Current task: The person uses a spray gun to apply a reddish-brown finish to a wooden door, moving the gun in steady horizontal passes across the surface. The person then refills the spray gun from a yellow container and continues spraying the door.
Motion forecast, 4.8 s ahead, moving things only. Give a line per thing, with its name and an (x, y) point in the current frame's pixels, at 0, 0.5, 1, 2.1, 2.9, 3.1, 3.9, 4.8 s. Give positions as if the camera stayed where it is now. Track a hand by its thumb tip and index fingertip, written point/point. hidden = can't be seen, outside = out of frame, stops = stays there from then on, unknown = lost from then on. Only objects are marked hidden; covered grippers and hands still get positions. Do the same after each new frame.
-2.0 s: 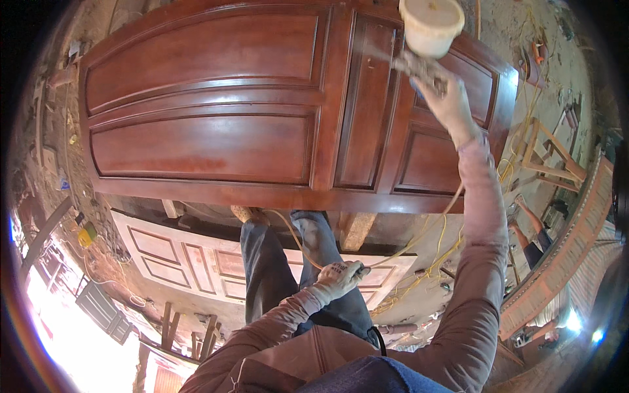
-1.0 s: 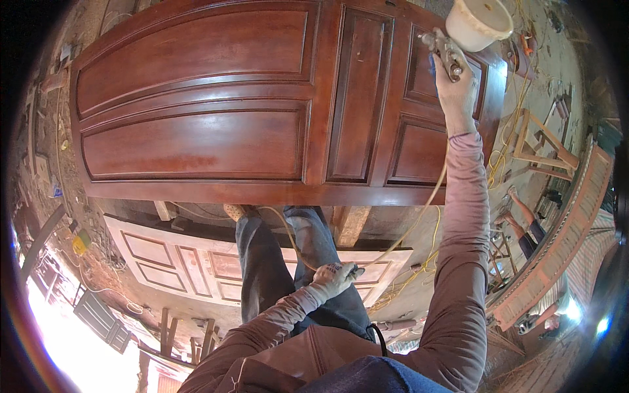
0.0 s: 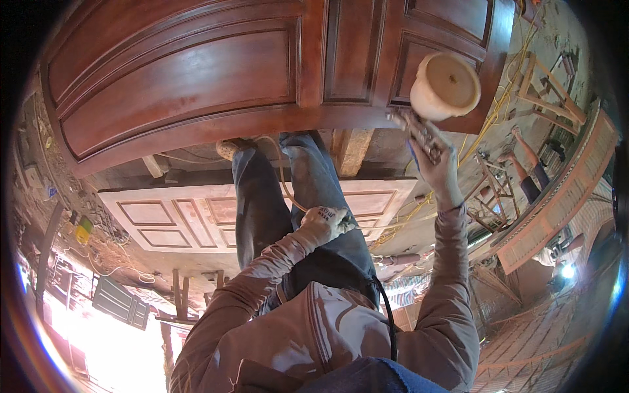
spray gun with white cup: (429, 110) (385, 134) (359, 192) (440, 179) (149, 337) (107, 324) (38, 272) (53, 286)
beige air hose: (290, 196) (275, 199) (263, 198) (293, 163) (183, 221) (164, 231) (71, 264) (79, 214)
left hand: (350, 227)/(342, 213) (319, 243)/(312, 232) (299, 258)/(295, 243) (221, 210)/(222, 209) (166, 358)/(161, 355) (169, 364)/(161, 361) (105, 338)/(101, 333) (100, 280)/(102, 279)
right hand: (411, 140)/(416, 121) (371, 164)/(376, 148) (344, 209)/(351, 194) (421, 198)/(422, 179) (170, 327)/(139, 309) (134, 317)/(108, 297) (49, 274)/(41, 265) (57, 284)/(56, 282)

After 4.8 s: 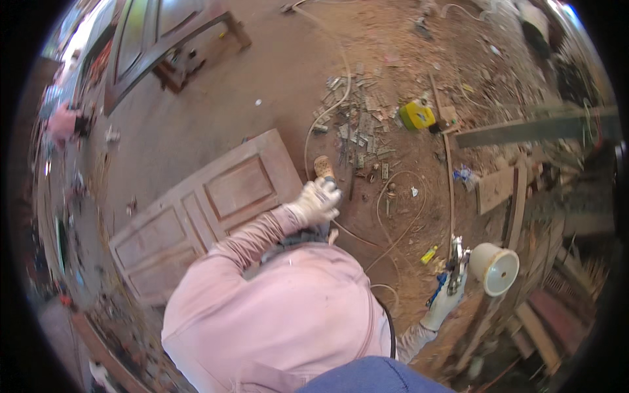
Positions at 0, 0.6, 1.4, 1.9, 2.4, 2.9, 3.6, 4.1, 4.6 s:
spray gun with white cup: (473, 264) (373, 50) outside outside outside outside outside outside (267, 0)
beige air hose: (371, 243) (342, 78) (339, 51) (339, 51) (339, 51) (339, 51) (339, 51) (339, 51) (343, 47)
left hand: (334, 212)/(336, 192) (299, 110)/(282, 96) (233, 27)/(213, 37) (198, 24)/(185, 37) outside/(199, 10) outside outside outside outside/(271, 1)
right hand: (448, 273)/(460, 262) (373, 73)/(366, 58) outside outside outside outside outside outside outside

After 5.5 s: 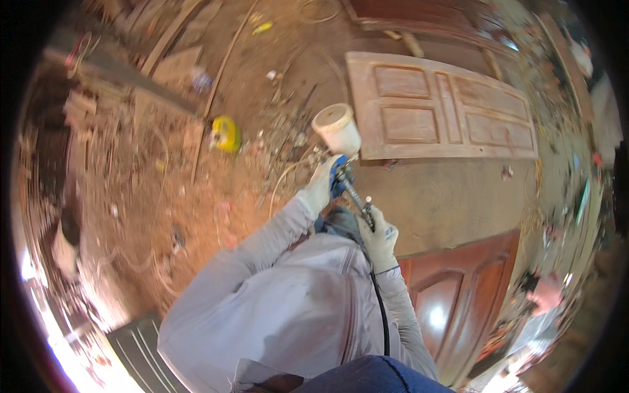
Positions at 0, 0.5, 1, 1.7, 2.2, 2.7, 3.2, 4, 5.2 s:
spray gun with white cup: (343, 151) (312, 137) (278, 102) (284, 108) (323, 73) (343, 71) (347, 57) (315, 47) outside
beige air hose: (275, 187) (271, 193) (340, 124) (337, 132) (277, 174) (274, 185) outside stops
yellow plastic jerrycan: (225, 135) (225, 135) (225, 135) (225, 135) (225, 135) (225, 135) (225, 135) (237, 140) (222, 62)
brown cap with plastic wrap: (217, 140) (217, 140) (217, 140) (217, 140) (217, 140) (217, 140) (217, 140) (217, 140) (199, 62)
left hand: (339, 156)/(345, 163) (310, 138)/(316, 145) (276, 111)/(280, 114) (280, 119)/(274, 117) (325, 82)/(308, 87) (348, 68)/(327, 83) (261, 99)/(267, 102) (239, 145)/(243, 143) (214, 63)/(215, 69)
right hand: (360, 217)/(368, 208) (337, 189)/(342, 183) (365, 187)/(373, 187) (379, 212)/(382, 216) (378, 123)/(380, 123) (359, 102)/(356, 94) (339, 80)/(338, 83) (305, 63)/(311, 71) (360, 4)/(357, 8)

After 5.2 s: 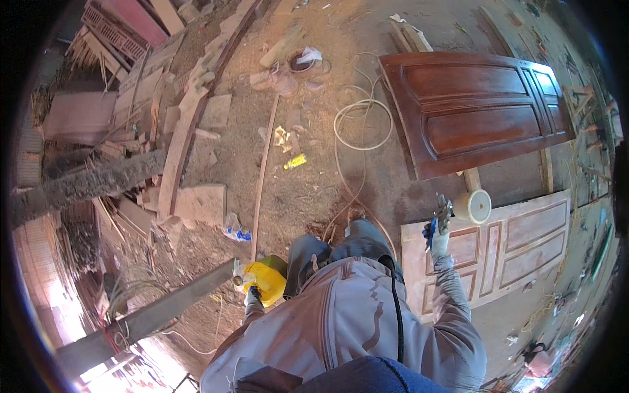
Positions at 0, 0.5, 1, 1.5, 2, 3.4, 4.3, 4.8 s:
spray gun with white cup: (456, 209) (446, 193) (451, 131) (440, 51) outside outside outside (521, 4)
yellow plastic jerrycan: (265, 279) (258, 203) (278, 104) outside outside outside outside outside
brown cap with plastic wrap: (239, 280) (244, 194) (277, 88) outside outside outside outside outside
left hand: (256, 278)/(260, 282) (271, 191)/(271, 198) (271, 104)/(266, 109) outside outside outside outside outside
right hand: (434, 220)/(429, 223) (425, 197)/(421, 199) (427, 124)/(422, 128) (421, 47)/(418, 52) outside/(417, 2) outside outside outside

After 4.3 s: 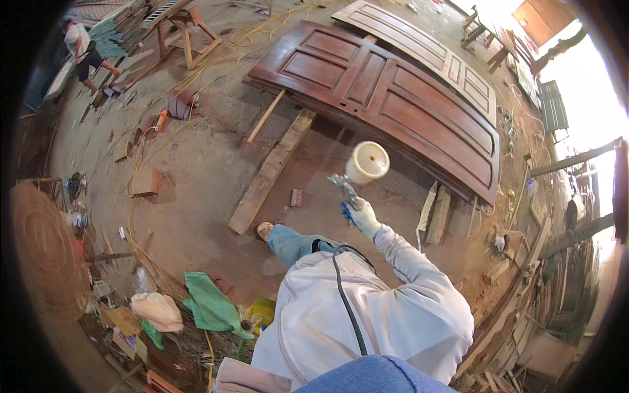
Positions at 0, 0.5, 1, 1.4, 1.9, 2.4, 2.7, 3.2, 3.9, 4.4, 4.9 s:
spray gun with white cup: (354, 177) (222, 142) (173, 114) (151, 91) (92, 97) (54, 154) (46, 193) (54, 234) (112, 285) (121, 293) (105, 287)
yellow plastic jerrycan: (259, 314) (205, 292) (155, 258) (122, 234) (109, 205) (95, 210) (89, 223) (91, 240) (116, 281) (111, 286) (111, 285)
brown cap with plastic wrap: (247, 324) (197, 296) (149, 261) (116, 241) (105, 211) (91, 218) (85, 233) (87, 251) (111, 285) (110, 293) (110, 293)
left hand: (257, 311)/(261, 310) (211, 300)/(217, 297) (160, 269)/(167, 272) (127, 238)/(131, 240) (115, 204)/(119, 206) (99, 207)/(101, 208) (89, 221)/(93, 220) (90, 238)/(94, 236) (116, 277)/(121, 281) (118, 288)/(119, 290) (118, 289)/(119, 291)
right hand: (339, 203)/(338, 201) (221, 172)/(220, 172) (172, 141)/(174, 145) (149, 105)/(152, 106) (93, 106)/(95, 107) (57, 157)/(59, 157) (49, 188)/(50, 189) (53, 223)/(54, 224) (108, 274)/(110, 276) (120, 282)/(122, 285) (112, 297)/(114, 299)

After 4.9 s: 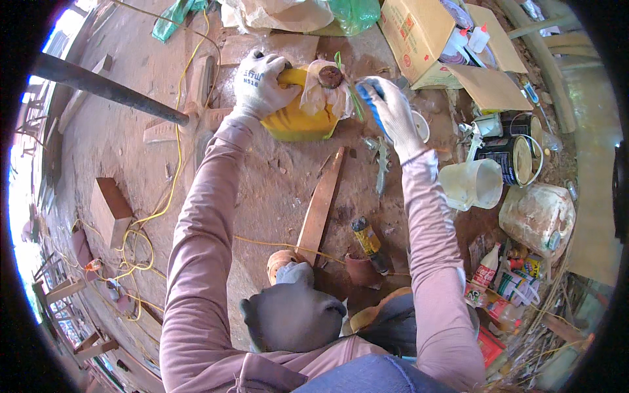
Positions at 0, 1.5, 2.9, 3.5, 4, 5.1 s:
brown cap with plastic wrap: (329, 79) (329, 79) (320, 62) (325, 185) (305, 209) hidden
green tie string: (349, 86) (337, 42) (389, 222) stops
left hand: (293, 86)/(284, 73) (291, 84)/(281, 73) (316, 59)/(312, 46) (327, 181)/(328, 175) (291, 229)/(293, 203) (384, 255)/(407, 237)
right hand: (365, 90)/(366, 84) (355, 23)/(348, 21) (335, 251)/(335, 246) (348, 271)/(341, 264) (388, 256)/(390, 240) (547, 224)/(555, 228)

